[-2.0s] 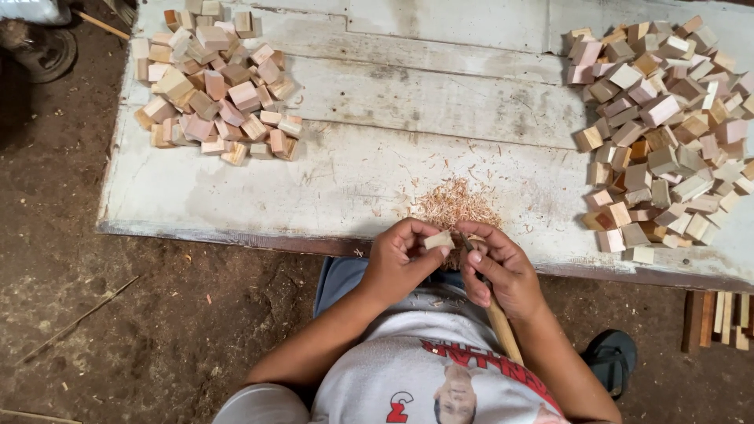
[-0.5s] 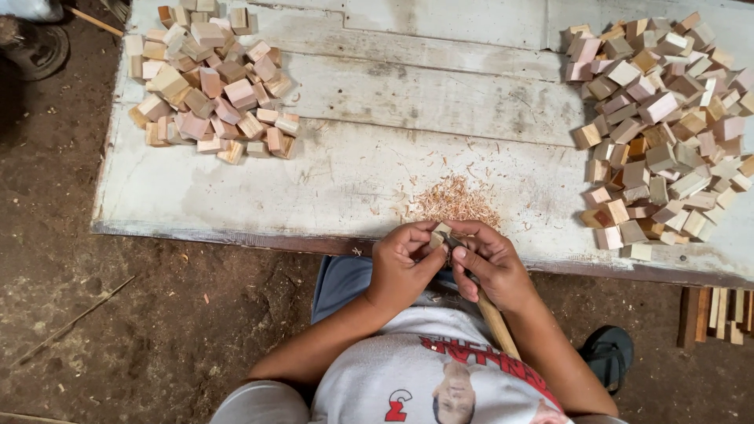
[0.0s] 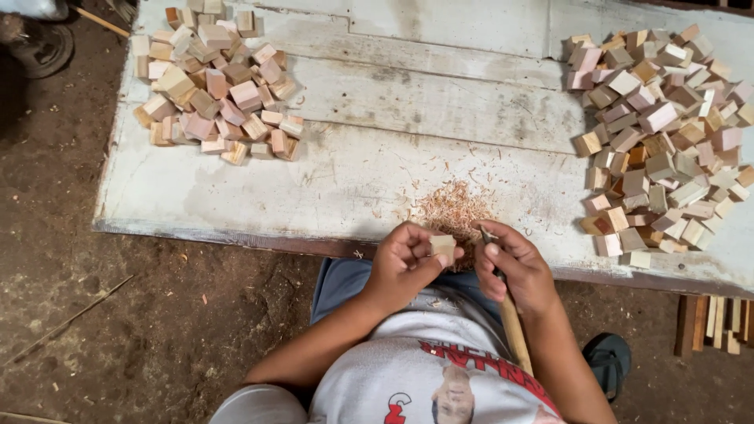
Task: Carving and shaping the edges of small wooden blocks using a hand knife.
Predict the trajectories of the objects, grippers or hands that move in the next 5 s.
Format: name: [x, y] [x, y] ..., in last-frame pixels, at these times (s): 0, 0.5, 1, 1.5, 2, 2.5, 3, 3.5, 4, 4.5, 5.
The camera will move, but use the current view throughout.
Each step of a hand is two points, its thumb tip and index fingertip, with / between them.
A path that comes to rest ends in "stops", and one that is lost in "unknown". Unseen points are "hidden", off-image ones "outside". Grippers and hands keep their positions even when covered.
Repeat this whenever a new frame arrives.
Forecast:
carving knife with long wooden handle: [509, 312] [484, 319] [488, 315] [495, 310] [489, 314] [488, 314] [492, 313] [491, 314] [490, 315] [496, 316] [490, 313]
small pale wooden block: [442, 247] [436, 238] [437, 244] [439, 254] [441, 229] [445, 235] stops
left hand: [445, 258]/[435, 240] [437, 251]/[428, 232] [443, 257]/[434, 237] [442, 269]/[437, 246] [442, 245]/[440, 218] [450, 254]/[445, 224] [447, 259]/[442, 229] [443, 245]/[443, 225] [443, 247]/[438, 230] [442, 249]/[435, 222] [452, 252]/[448, 225]
right hand: [491, 246]/[478, 220] [456, 266]/[443, 230] [462, 262]/[449, 239] [472, 243]/[463, 221] [461, 256]/[452, 228] [461, 258]/[451, 226] [467, 249]/[457, 228] [469, 260]/[458, 224] [464, 260]/[453, 230] [471, 256]/[459, 224] [469, 252]/[459, 230]

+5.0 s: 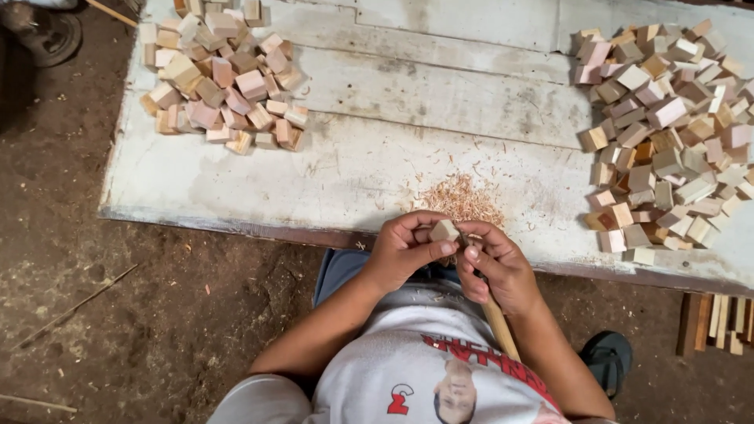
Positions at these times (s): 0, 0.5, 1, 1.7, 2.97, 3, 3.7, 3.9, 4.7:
carving knife with long wooden handle: [491, 310] [490, 311] [502, 315] [463, 281] [561, 313] [565, 314] [542, 308] [512, 300] [502, 309]
small pale wooden block: [444, 232] [447, 230] [451, 238] [395, 213] [261, 100] stops
small tan wooden block: [594, 139] [594, 139] [594, 139] [594, 139] [594, 139] [594, 139] [498, 192] [478, 212] [467, 226]
left hand: [454, 248]/[450, 221] [445, 245]/[441, 224] [449, 253]/[448, 230] [409, 223]/[394, 197] [570, 145]/[567, 120] [584, 144]/[577, 119] [499, 212]/[498, 186] [472, 231]/[466, 213] [464, 242]/[465, 218]
right hand: [471, 248]/[461, 226] [464, 253]/[454, 221] [478, 252]/[466, 226] [423, 212]/[412, 189] [568, 247]/[558, 223] [575, 251]/[565, 227] [529, 243]/[517, 221] [493, 242]/[485, 219] [478, 249]/[470, 222]

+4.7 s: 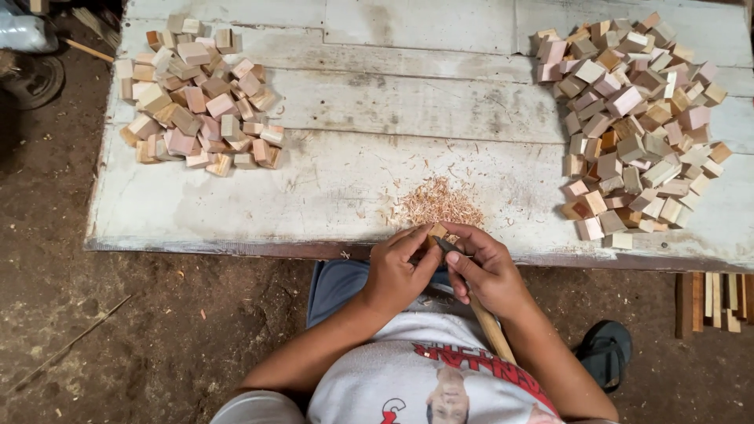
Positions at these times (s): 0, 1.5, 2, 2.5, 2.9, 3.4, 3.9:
left hand: [437, 248]/[435, 224] [428, 246]/[425, 228] [428, 248]/[425, 232] [429, 248]/[428, 231] [425, 238]/[420, 222] [423, 248]/[418, 225] [424, 253]/[423, 227]

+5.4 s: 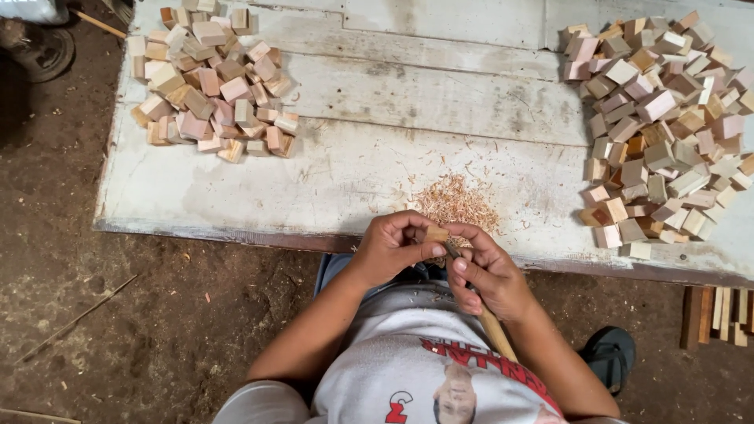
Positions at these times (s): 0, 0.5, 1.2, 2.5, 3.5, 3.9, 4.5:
carving knife with long wooden handle: [487, 316] [494, 313] [500, 307] [488, 310] [487, 313] stops
right hand: [458, 260]/[446, 227] [470, 254]/[458, 228] [483, 242]/[468, 215] [463, 255]/[452, 226] [462, 265]/[450, 231] [460, 264]/[449, 238] [459, 261]/[446, 232]

